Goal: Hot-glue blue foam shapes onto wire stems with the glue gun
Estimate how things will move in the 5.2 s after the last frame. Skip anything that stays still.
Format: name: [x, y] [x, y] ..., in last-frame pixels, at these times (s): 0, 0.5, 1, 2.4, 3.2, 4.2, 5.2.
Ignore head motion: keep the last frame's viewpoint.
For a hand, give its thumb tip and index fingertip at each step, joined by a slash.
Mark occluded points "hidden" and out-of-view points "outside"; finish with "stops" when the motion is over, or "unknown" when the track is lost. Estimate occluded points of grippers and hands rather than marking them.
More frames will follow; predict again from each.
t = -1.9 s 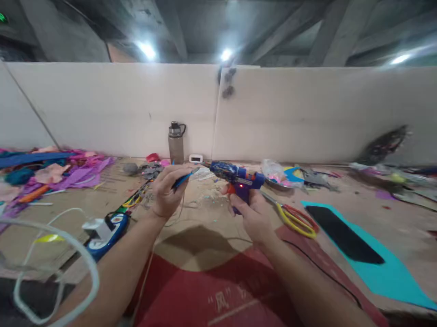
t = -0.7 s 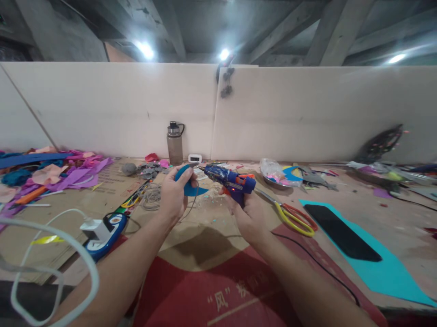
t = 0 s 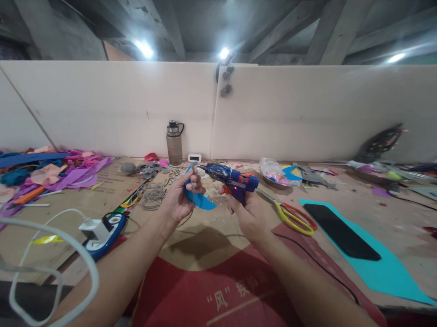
blue foam crescent: [195, 193] [198, 200] [186, 188] [177, 179] [180, 177] [180, 178] [180, 183]
length of jute twine: [187, 217] [186, 216] [186, 214] [178, 207] [183, 208] stops
left hand: [194, 169]/[194, 171] [198, 174]/[198, 175] [189, 169]/[187, 176] [182, 179]/[188, 175] [189, 184]/[196, 181] [188, 183]/[196, 180] [189, 180]/[191, 174]

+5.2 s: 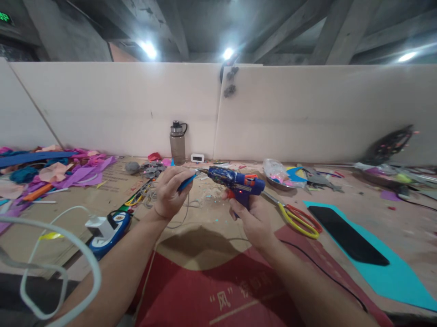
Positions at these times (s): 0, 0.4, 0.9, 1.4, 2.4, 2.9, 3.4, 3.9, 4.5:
blue hot glue gun: [238, 183] [240, 182] [239, 182] [239, 182] [226, 192] [227, 194] stops
blue foam crescent: [184, 183] [184, 180] [194, 189] [193, 191] [189, 187] [189, 190] [187, 190] [190, 195] [181, 189]
length of jute twine: [187, 207] [189, 207] [197, 208] [190, 208] hidden hidden hidden hidden hidden
left hand: [193, 180]/[195, 173] [192, 176]/[193, 172] [199, 172]/[197, 176] [195, 169]/[192, 172] [197, 175]/[194, 178] [196, 176]/[193, 181] [193, 175]/[190, 177] [195, 179]/[191, 181] [184, 173]/[181, 175]
right hand: [232, 199]/[226, 196] [233, 198]/[228, 195] [233, 196]/[229, 190] [233, 196]/[230, 189] [228, 200]/[230, 196] [231, 197]/[234, 195] stops

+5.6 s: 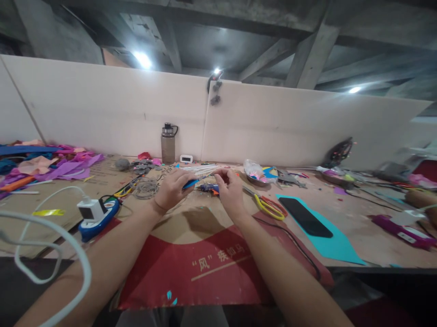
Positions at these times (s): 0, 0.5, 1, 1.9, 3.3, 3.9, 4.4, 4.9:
blue foam crescent: [188, 183] [193, 185] [195, 186] [194, 184] [197, 186] [197, 187] [200, 188] [187, 177]
left hand: [194, 184]/[198, 179] [196, 185]/[203, 182] [199, 186]/[204, 181] [204, 184]/[204, 182] [203, 185]/[206, 182] [201, 185]/[204, 181] [203, 187]/[206, 184] [199, 174]/[199, 172]
right hand: [218, 175]/[216, 174] [214, 180]/[212, 178] [212, 182]/[209, 181] [212, 182]/[211, 182] [219, 174]/[207, 178] [213, 176]/[210, 183] [210, 178]/[211, 183] [207, 182]/[207, 181]

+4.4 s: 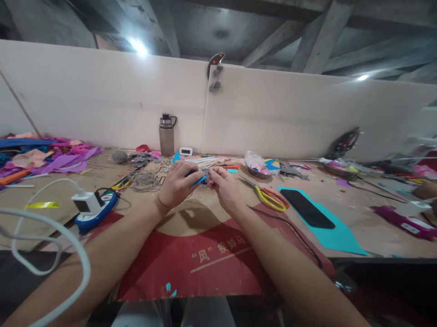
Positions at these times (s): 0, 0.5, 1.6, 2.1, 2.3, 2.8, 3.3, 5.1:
blue foam crescent: [198, 180] [185, 169] [197, 187] [197, 186] [197, 180] [199, 188] [200, 191] [201, 193]
left hand: [201, 179]/[204, 176] [197, 165]/[197, 163] [206, 169]/[204, 172] [207, 170]/[205, 175] [207, 171]/[205, 174] [211, 173]/[208, 177] stops
right hand: [209, 170]/[210, 175] [205, 174]/[206, 173] [210, 170]/[209, 169] [210, 170]/[211, 166] [219, 166]/[214, 174] [225, 163]/[216, 179] [219, 165]/[217, 181] [222, 165]/[217, 178]

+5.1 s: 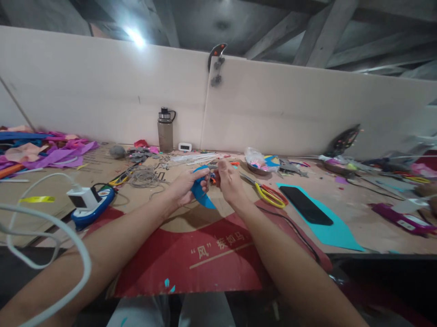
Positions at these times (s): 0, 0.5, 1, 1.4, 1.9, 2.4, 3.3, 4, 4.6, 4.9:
blue foam crescent: [200, 190] [200, 190] [200, 190] [199, 190] [190, 172] [192, 175] [198, 181] [199, 191] [198, 187] [196, 171]
left hand: [211, 170]/[208, 174] [211, 171]/[207, 175] [211, 171]/[208, 177] [211, 171]/[208, 175] [199, 179]/[204, 177] [200, 181]/[206, 181] [208, 169]/[204, 171] [212, 172]/[208, 176] [208, 169]/[205, 173] [205, 170]/[203, 172]
right hand: [222, 161]/[217, 174] [223, 161]/[220, 175] [227, 158]/[219, 171] [217, 163]/[221, 175] [229, 156]/[219, 178] [214, 163]/[217, 182] [228, 157]/[216, 178] [216, 162]/[217, 176] [216, 162]/[213, 165] [213, 167]/[213, 168]

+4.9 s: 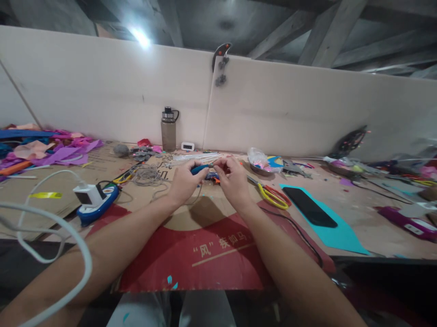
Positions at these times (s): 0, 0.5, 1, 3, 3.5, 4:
blue foam crescent: [199, 170] [199, 170] [194, 183] [156, 154] [152, 153] [192, 174]
length of jute twine: [199, 191] [205, 186] [202, 181] [183, 180] [179, 180] [192, 201]
left hand: [208, 169]/[206, 171] [206, 172]/[207, 173] [206, 166]/[203, 169] [159, 143]/[158, 141] [152, 138]/[149, 139] [198, 160]/[198, 159]
right hand: [217, 166]/[216, 167] [212, 169]/[215, 176] [214, 167]/[213, 163] [210, 166]/[210, 174] [209, 174]/[207, 186] [197, 171]/[203, 162]

